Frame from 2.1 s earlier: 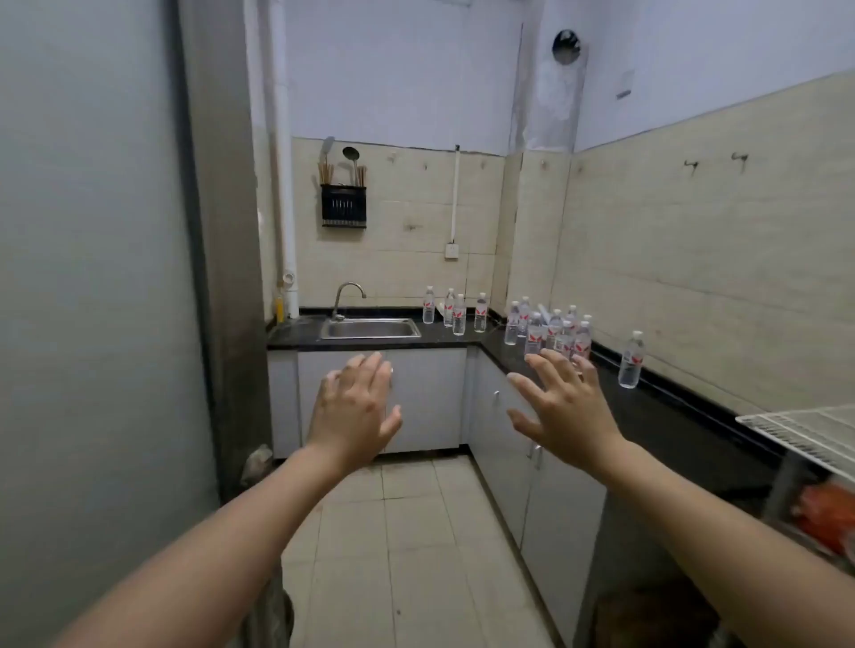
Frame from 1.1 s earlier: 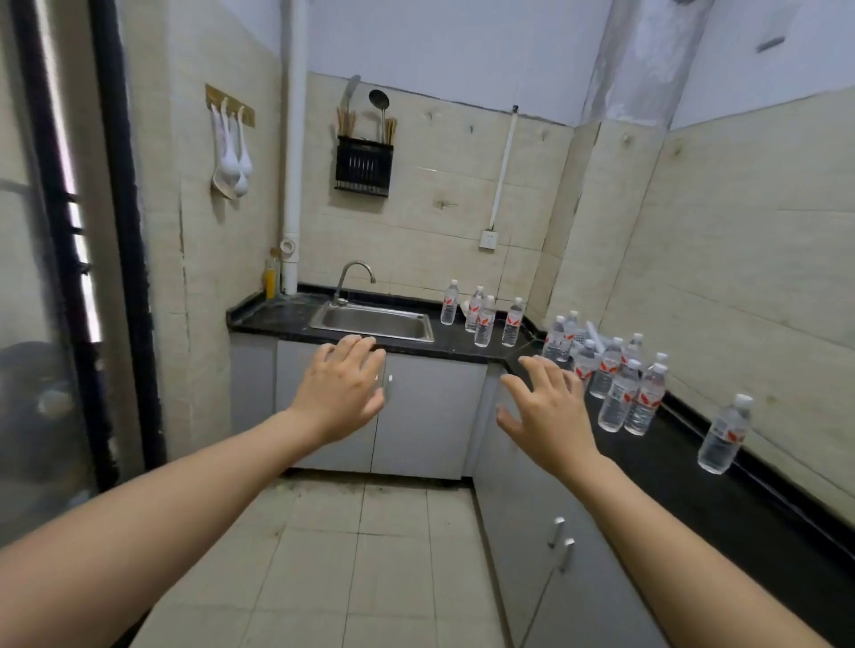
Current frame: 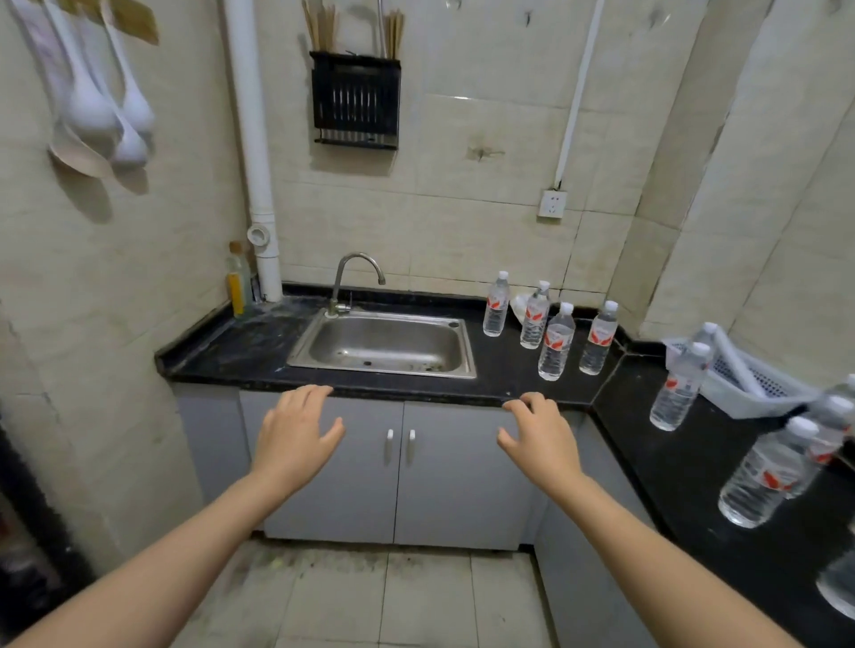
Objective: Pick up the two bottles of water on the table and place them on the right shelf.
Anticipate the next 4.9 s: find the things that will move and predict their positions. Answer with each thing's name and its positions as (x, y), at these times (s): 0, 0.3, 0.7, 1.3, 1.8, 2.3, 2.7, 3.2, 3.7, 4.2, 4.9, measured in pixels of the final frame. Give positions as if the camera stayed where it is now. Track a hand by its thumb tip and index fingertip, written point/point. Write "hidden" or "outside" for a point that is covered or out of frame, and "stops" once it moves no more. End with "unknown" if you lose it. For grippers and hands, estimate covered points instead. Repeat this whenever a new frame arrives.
clear water bottle with red label: (496, 305) (496, 305) (496, 305) (496, 305) (496, 305) (496, 305) (503, 309) (583, 402) (687, 580) outside hidden
clear water bottle with red label: (556, 343) (556, 343) (556, 343) (556, 343) (559, 343) (558, 338) (556, 351) (613, 466) outside hidden hidden
left hand: (339, 411)/(327, 379) (366, 370)/(358, 356) (466, 363)/(463, 356) (501, 356)/(496, 355) (498, 331)/(485, 320) (504, 312)/(491, 296) (515, 327)/(516, 298) (585, 418)/(595, 401) (683, 610)/(714, 582) outside unknown
right hand: (500, 423)/(507, 399) (495, 390)/(503, 376) (547, 398)/(556, 393) (546, 361)/(555, 353) (542, 343)/(578, 338) (540, 336)/(571, 330) (541, 347)/(568, 343) (592, 453)/(638, 457) outside unknown

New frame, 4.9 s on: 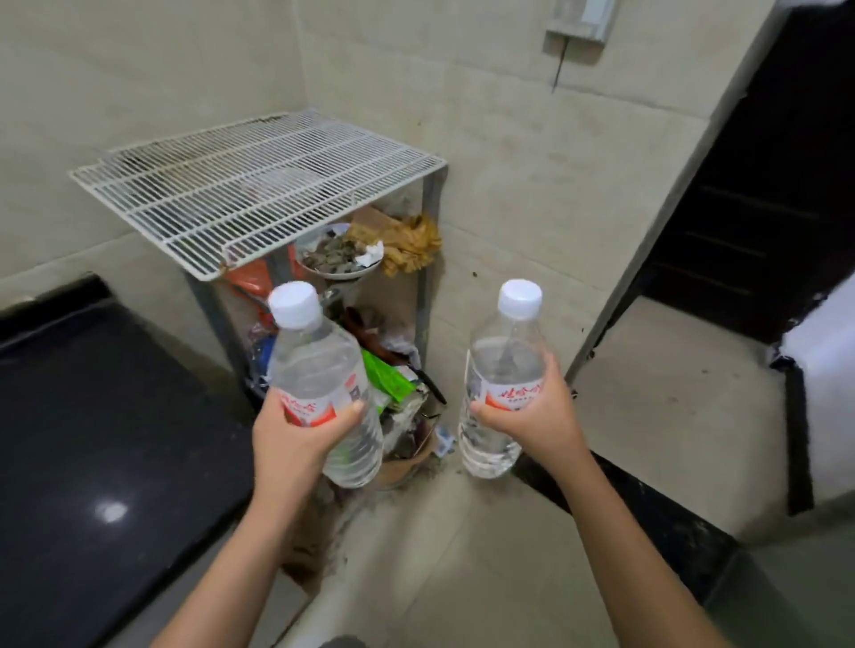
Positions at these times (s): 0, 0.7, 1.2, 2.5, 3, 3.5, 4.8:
clear water bottle with red label: (325, 387) (315, 64) (327, 62) (220, 37) (268, 39) (285, 49) (294, 48)
clear water bottle with red label: (501, 382) (449, 103) (383, 59) (308, 63) (309, 55) stops
left hand: (371, 408)/(329, 362) (334, 96)/(299, 73) (322, 82)/(304, 64) (237, 53)/(214, 49) (286, 45)/(258, 56) (307, 96)/(271, 71) (198, 105)/(189, 100)
right hand: (467, 407)/(507, 354) (424, 130)/(453, 72) (371, 64)/(391, 31) (299, 61)/(308, 43) (313, 85)/(317, 80) (327, 113)/(326, 102) (280, 141)/(267, 134)

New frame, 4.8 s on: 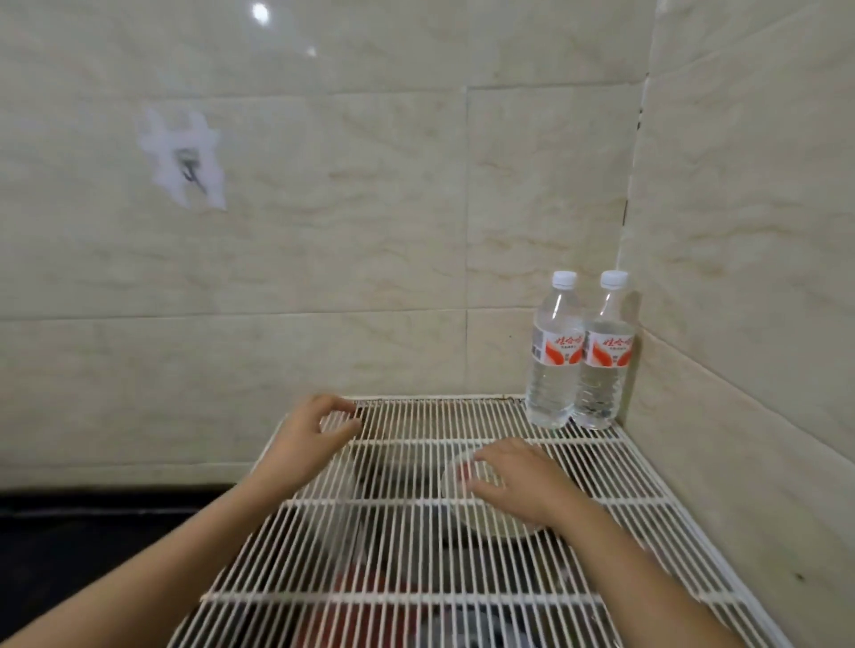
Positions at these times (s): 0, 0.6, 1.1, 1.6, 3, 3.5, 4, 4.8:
left hand: (362, 416)/(361, 406) outside unknown
right hand: (463, 477)/(466, 448) outside unknown

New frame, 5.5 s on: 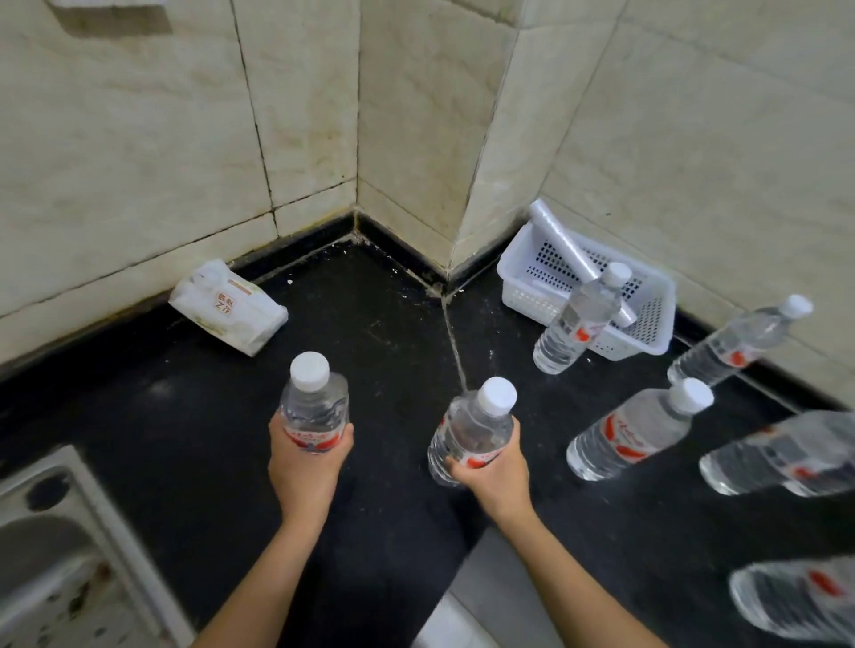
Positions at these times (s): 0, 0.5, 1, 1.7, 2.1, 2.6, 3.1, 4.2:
clear water bottle with red label: (315, 412) outside outside outside hidden hidden hidden hidden
clear water bottle with red label: (470, 433) outside outside hidden hidden hidden hidden hidden
left hand: (353, 425)/(296, 400) outside/(529, 623) outside outside unknown
right hand: (441, 461)/(484, 409) outside outside unknown

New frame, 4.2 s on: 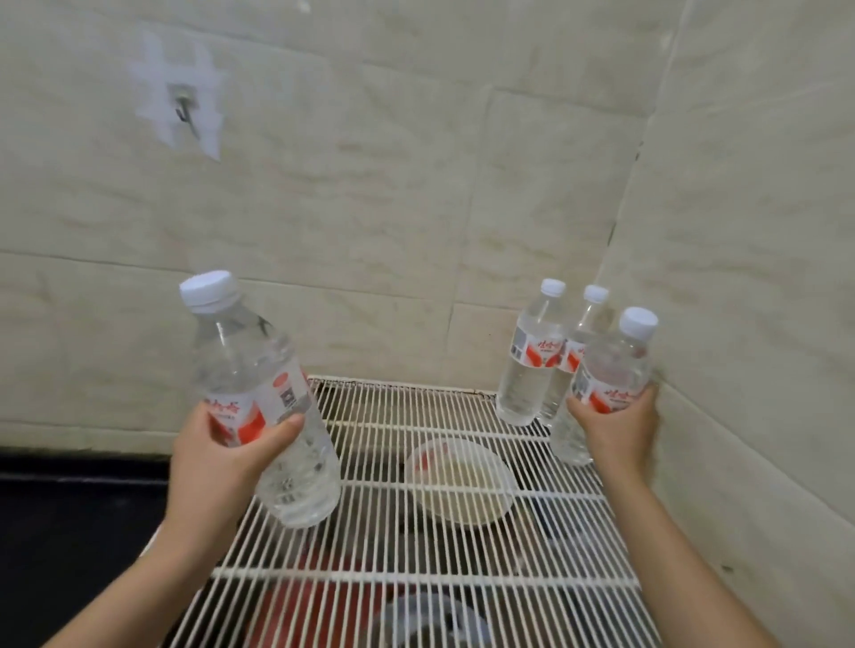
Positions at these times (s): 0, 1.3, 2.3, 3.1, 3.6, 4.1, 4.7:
clear water bottle with red label: (262, 401) (573, 379) (576, 376) (559, 389) hidden hidden hidden
left hand: (303, 424)/(281, 389) (568, 395)/(526, 368) (563, 416)/(525, 365) (127, 493)/(108, 450) unknown
right hand: (563, 398)/(626, 376) (556, 422)/(593, 396) (557, 423)/(597, 394) (362, 470)/(367, 426) unknown

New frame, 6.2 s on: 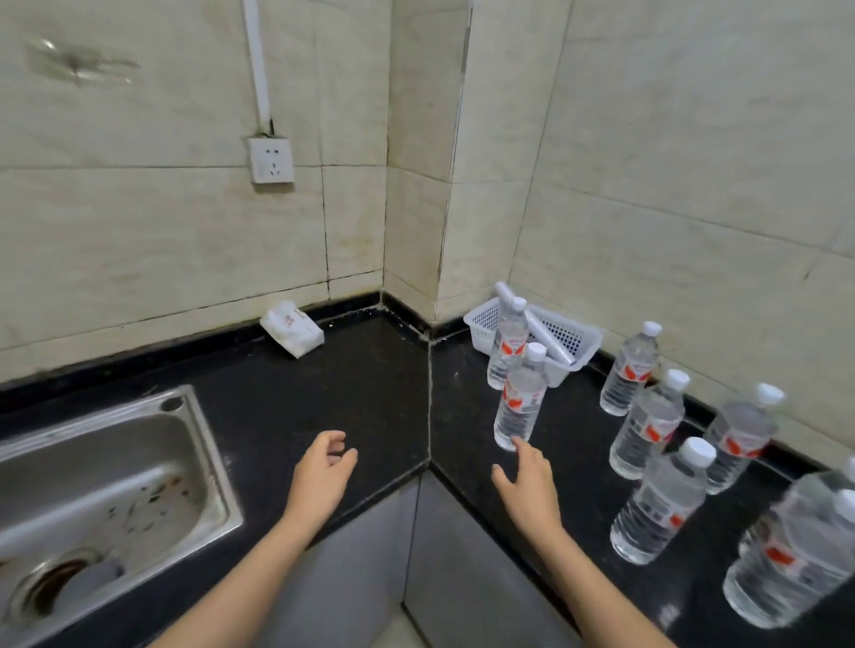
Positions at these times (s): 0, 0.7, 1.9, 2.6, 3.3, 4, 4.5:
clear water bottle with red label: (508, 343) (508, 343) (502, 359) (567, 526) outside hidden hidden
clear water bottle with red label: (520, 398) (520, 398) (529, 401) outside hidden hidden hidden
left hand: (352, 451)/(346, 437) (468, 381)/(464, 376) (504, 376)/(505, 354) (544, 558)/(574, 530) outside unknown
right hand: (494, 467)/(511, 437) (496, 413)/(546, 389) (505, 403)/(540, 396) outside unknown

